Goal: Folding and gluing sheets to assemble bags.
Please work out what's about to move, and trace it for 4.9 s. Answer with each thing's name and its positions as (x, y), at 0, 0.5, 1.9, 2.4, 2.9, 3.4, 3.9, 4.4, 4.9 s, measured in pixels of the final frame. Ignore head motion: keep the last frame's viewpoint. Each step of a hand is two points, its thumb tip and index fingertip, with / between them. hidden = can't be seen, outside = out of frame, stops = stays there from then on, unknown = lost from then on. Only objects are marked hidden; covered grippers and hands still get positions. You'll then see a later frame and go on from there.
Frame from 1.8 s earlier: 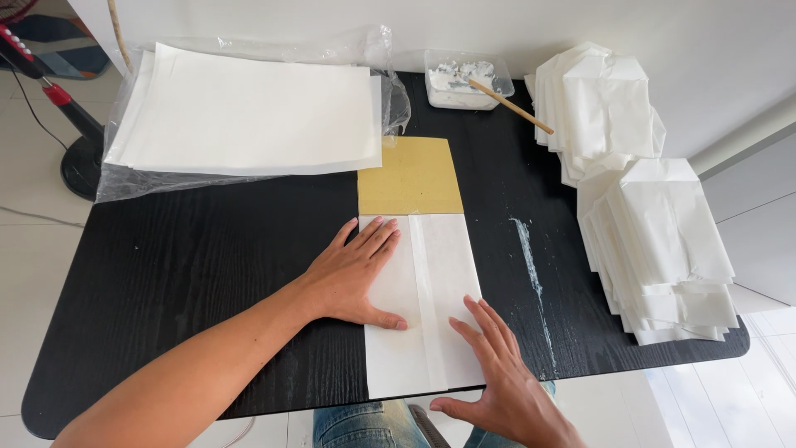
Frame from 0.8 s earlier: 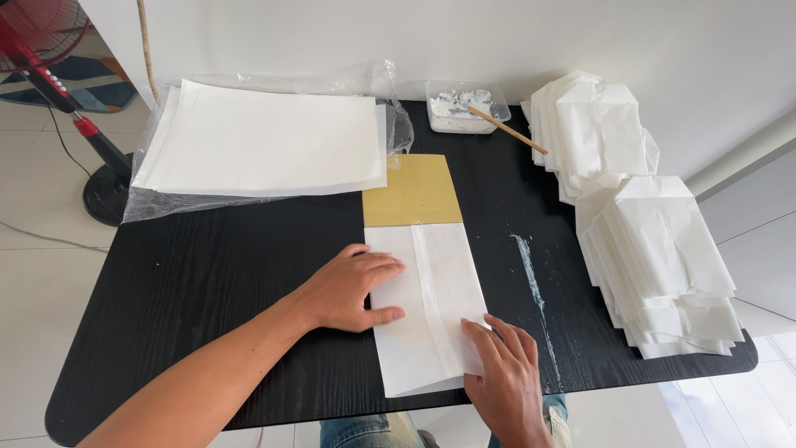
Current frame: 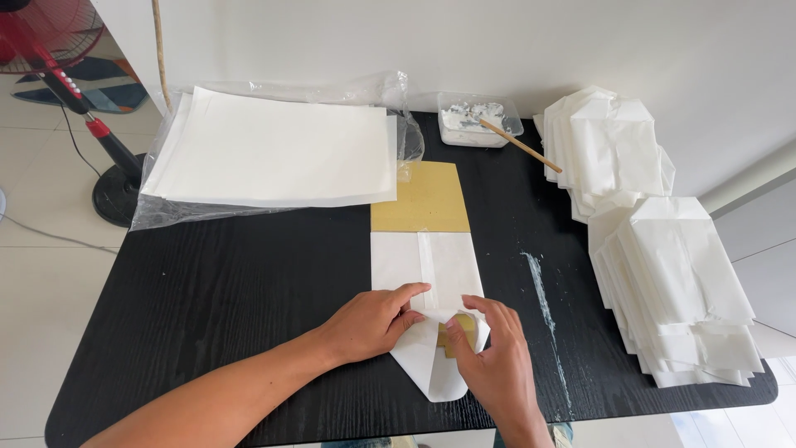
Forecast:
white paper bag: (428, 307) (427, 305) (430, 294) (428, 294) (430, 292) (431, 286) stops
yellow cardboard template: (422, 199) (421, 197) (427, 190) (434, 192) (436, 188) (435, 184) stops
left hand: (421, 316)/(431, 287) (421, 311)/(423, 289) (425, 345)/(432, 288) (408, 361)/(428, 286) (420, 351)/(440, 301) (422, 348)/(435, 296) (425, 350)/(429, 294) (431, 359)/(431, 273) (430, 359)/(436, 266)
right hand: (450, 323)/(461, 301) (448, 296)/(455, 288) (459, 324)/(463, 292) (442, 348)/(451, 294) (444, 338)/(458, 288) (436, 342)/(452, 283) (433, 354)/(449, 279) (429, 354)/(448, 275) (429, 366)/(444, 265)

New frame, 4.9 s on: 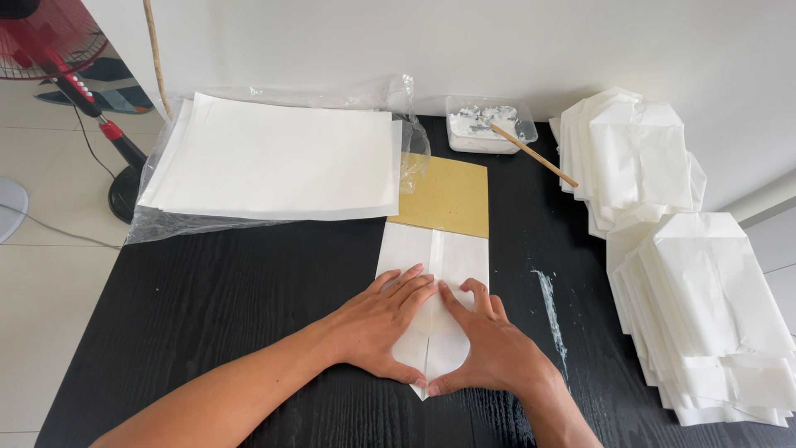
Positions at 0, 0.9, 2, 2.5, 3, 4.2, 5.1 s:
white paper bag: (433, 306) (434, 309) (432, 301) (440, 310) (453, 304) stops
left hand: (425, 387)/(435, 285) (413, 389)/(435, 283) (412, 302)/(410, 281) (414, 305)/(416, 299) (426, 306)/(424, 298) (444, 319)/(440, 305) (440, 365)/(453, 306)
right hand: (422, 396)/(444, 283) (432, 407)/(441, 277) (457, 309)/(459, 288) (463, 312)/(465, 303) (486, 310)/(485, 302) (470, 318)/(481, 311) (454, 331)/(487, 306)

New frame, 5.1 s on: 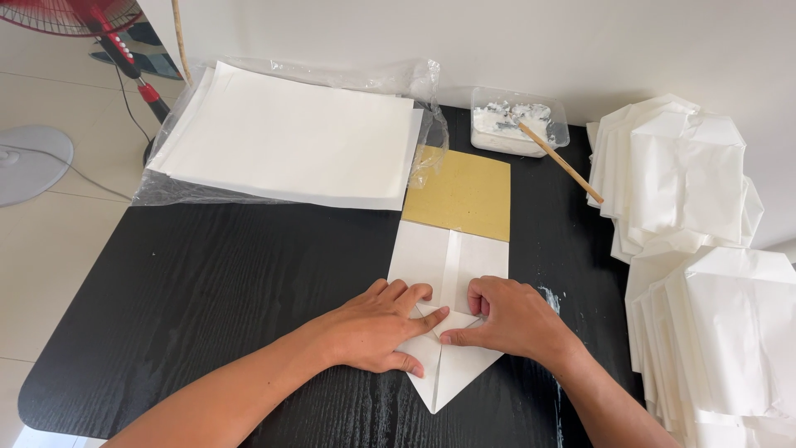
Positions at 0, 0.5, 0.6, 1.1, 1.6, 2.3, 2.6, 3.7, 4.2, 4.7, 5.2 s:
white paper bag: (445, 311) (446, 314) (446, 313) (446, 310) (447, 303) (446, 298) (445, 295) (444, 301) (442, 315) (447, 311) (447, 311)
wooden glue brush: (556, 159) (556, 159) (556, 159) (560, 141) (571, 133) (567, 132) (563, 137) (636, 128) (594, 251) (595, 276) (604, 283)
left hand: (422, 372)/(446, 312) (419, 319)/(437, 283) (423, 312)/(427, 303) (423, 309)/(414, 310) (423, 303)/(418, 305) (422, 303)/(418, 305) (421, 303)/(418, 304) (422, 304)/(418, 306) (422, 303)/(420, 302) (425, 297)/(424, 299) (426, 297)/(424, 300)
right hand: (443, 340)/(483, 318) (465, 333)/(476, 323) (478, 318)/(491, 311) (586, 154)/(582, 145) (615, 140)/(604, 140) (611, 141)/(601, 140) (602, 143)/(593, 142) (751, 133)/(711, 143) (732, 203)/(691, 230) (704, 227)/(679, 261) (720, 258)/(683, 288)

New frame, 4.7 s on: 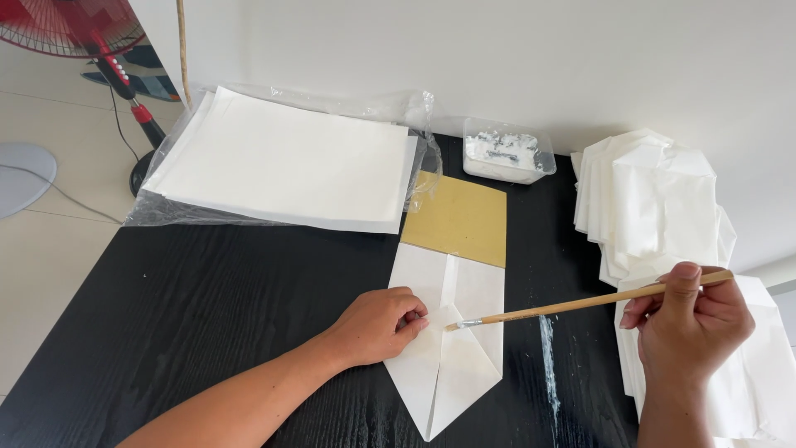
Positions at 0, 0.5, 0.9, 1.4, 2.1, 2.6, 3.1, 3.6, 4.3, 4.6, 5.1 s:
wooden glue brush: (590, 301) (600, 308) (608, 314) (593, 305) (617, 303) (592, 292) (595, 289) (602, 292) (598, 297) (614, 307) (618, 304)
right hand: (689, 255)/(667, 287) (707, 284)/(674, 313) (729, 286)/(681, 314) (698, 273)/(673, 305) (762, 287)/(711, 298) (705, 261)/(675, 276) (715, 262)/(680, 276) (726, 265)/(686, 277) (715, 263)/(681, 280) (736, 268)/(700, 289) (749, 271)/(707, 286)

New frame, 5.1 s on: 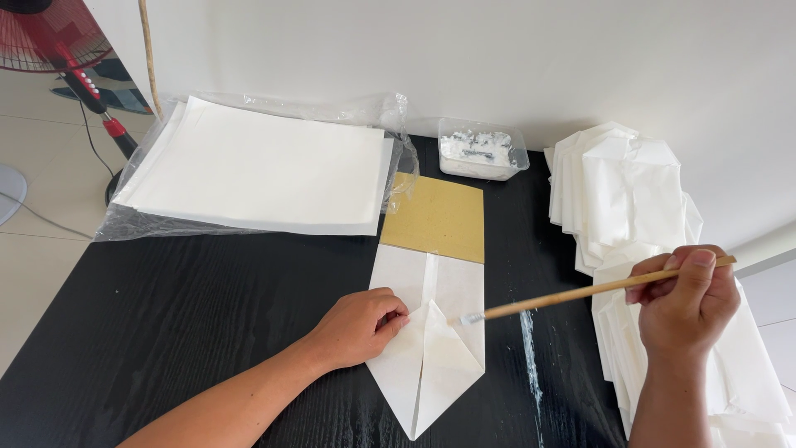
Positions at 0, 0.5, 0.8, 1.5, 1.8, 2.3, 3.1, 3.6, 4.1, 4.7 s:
wooden glue brush: (591, 291) (578, 291) (567, 295) (561, 294) (577, 297) (588, 296) (557, 289) (573, 289) (565, 283) (572, 285)
right hand: (707, 251)/(671, 268) (694, 249)/(660, 268) (665, 252)/(640, 270) (664, 252)/(636, 269) (678, 252)/(651, 273) (699, 250)/(670, 274) (660, 244)/(634, 268) (686, 242)/(654, 267) (682, 244)/(647, 267) (689, 243)/(654, 268)

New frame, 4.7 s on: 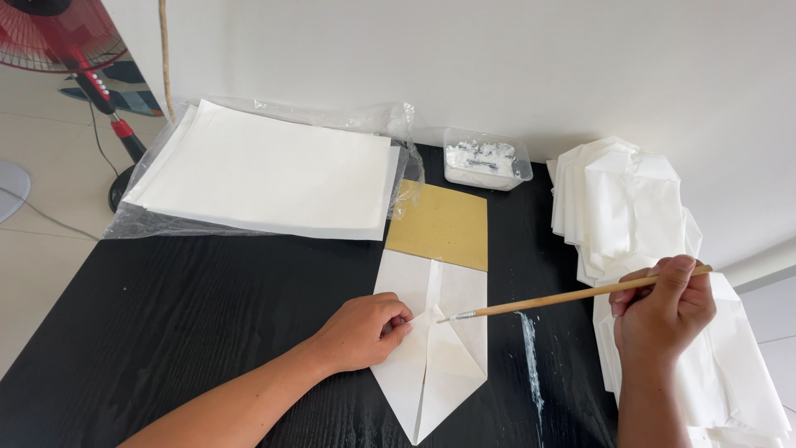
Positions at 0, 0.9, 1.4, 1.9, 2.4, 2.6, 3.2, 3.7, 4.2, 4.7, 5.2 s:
wooden glue brush: (575, 295) (552, 299) (564, 299) (559, 298) (558, 301) (572, 298) (576, 300) (568, 294) (564, 297) (553, 303) (561, 311)
left hand: (408, 327)/(408, 328) (414, 356)/(412, 303) stops
right hand: (690, 256)/(656, 280) (659, 266)/(634, 277) (669, 275)/(645, 286) (654, 277)/(637, 287) (653, 278)/(636, 287) (676, 281)/(658, 291) (689, 276)/(663, 285) (677, 272)/(653, 280) (675, 274)/(649, 281) (659, 276)/(634, 287) (659, 283)/(639, 295)

